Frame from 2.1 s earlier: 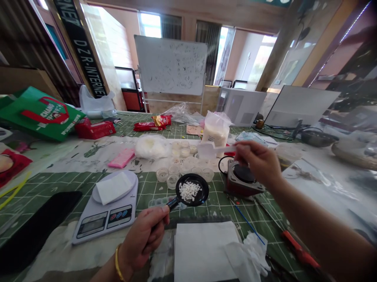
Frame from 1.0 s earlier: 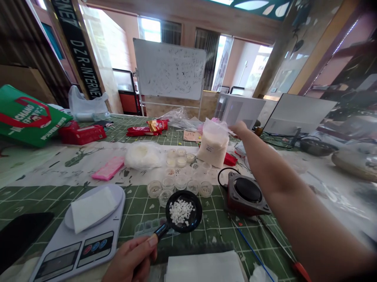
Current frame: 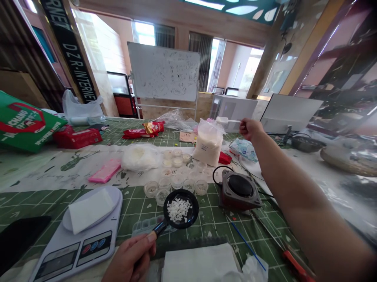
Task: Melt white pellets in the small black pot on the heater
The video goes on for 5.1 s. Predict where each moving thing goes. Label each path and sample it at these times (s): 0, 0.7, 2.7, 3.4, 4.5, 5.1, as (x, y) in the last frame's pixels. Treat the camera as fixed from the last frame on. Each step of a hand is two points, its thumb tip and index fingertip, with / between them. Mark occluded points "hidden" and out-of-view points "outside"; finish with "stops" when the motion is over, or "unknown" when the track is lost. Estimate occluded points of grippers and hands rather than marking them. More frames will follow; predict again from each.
small black pot with wooden handle: (181, 209) (184, 213) (180, 208) (180, 209) (157, 214) (151, 207)
white plastic scoop: (226, 121) (193, 192) (223, 130) (219, 125) (153, 149) (151, 149)
left hand: (156, 229)/(155, 254) (157, 237)/(154, 260) (153, 229)/(153, 254) (153, 233)/(149, 258) (126, 235)/(123, 262) (120, 228)/(119, 252)
right hand: (240, 116)/(237, 118) (212, 187)/(207, 187) (225, 125)/(224, 128) (235, 123)/(240, 125) (167, 142)/(165, 145) (138, 148)/(141, 147)

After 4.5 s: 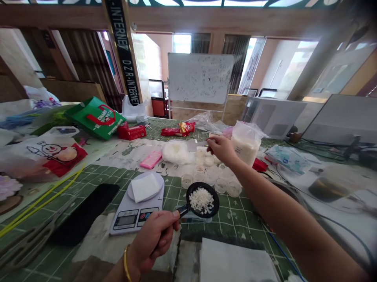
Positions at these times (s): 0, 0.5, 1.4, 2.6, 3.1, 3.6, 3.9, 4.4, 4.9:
small black pot with wooden handle: (202, 200) (194, 193) (191, 190) (188, 186) (185, 184) (184, 183) (184, 182) (178, 179) (176, 177)
white plastic scoop: (195, 145) (191, 145) (186, 145) (185, 143) (185, 146) (185, 148) (185, 150) (186, 156) (184, 148)
left hand: (179, 209)/(177, 229) (173, 203)/(172, 222) (171, 202)/(172, 219) (169, 199)/(170, 216) (166, 197)/(168, 214) (166, 197)/(168, 214) (166, 197)/(167, 213) (161, 195)/(163, 209) (159, 193)/(160, 208)
right hand: (208, 140)/(205, 142) (177, 144)/(179, 143) (196, 142)/(195, 143) (195, 143)/(191, 144) (177, 146)/(179, 146) (179, 148)/(179, 149) (186, 147)/(187, 147) (201, 153)/(197, 154) (199, 150)/(195, 148)

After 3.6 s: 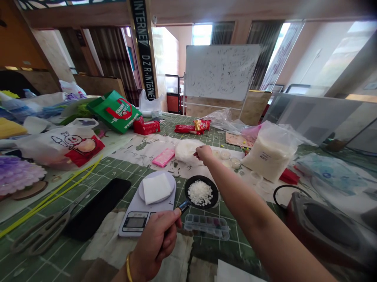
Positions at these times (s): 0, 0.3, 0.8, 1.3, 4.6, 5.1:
small black pot with wooden handle: (201, 192) (200, 191) (194, 187) (191, 185) (156, 190) (191, 193)
white plastic scoop: (200, 149) (200, 150) (203, 159) (201, 150) hidden hidden
left hand: (180, 207)/(181, 227) (179, 207)/(180, 226) (173, 204)/(175, 221) (171, 202)/(172, 220) (134, 210)/(123, 218) unknown
right hand: (193, 148)/(194, 148) (202, 147)/(202, 148) (221, 158)/(217, 158) (219, 153)/(214, 151) outside outside

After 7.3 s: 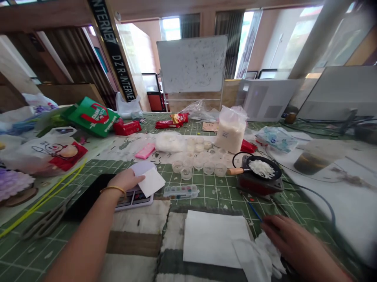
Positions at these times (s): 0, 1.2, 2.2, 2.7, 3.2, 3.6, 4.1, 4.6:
small black pot with wooden handle: (262, 168) (262, 168) (262, 168) (262, 168) (262, 168) (262, 168) (263, 167) (254, 172)
folded white paper square: (151, 182) hidden (143, 171) stops
thin blue paintbrush: (256, 213) (263, 219) (302, 197) (305, 170) (300, 172) (304, 173) (300, 173) (290, 173)
crumpled white tissue: (258, 257) (258, 257) (258, 257) (264, 251) (213, 230) (226, 224) stops
right hand: (264, 226)/(263, 225) (268, 219)/(268, 224) (293, 196)/(292, 196) (295, 166)/(290, 164) (288, 167)/(282, 165) (297, 170)/(291, 168) (304, 166)/(296, 166) (292, 170)/(285, 168)

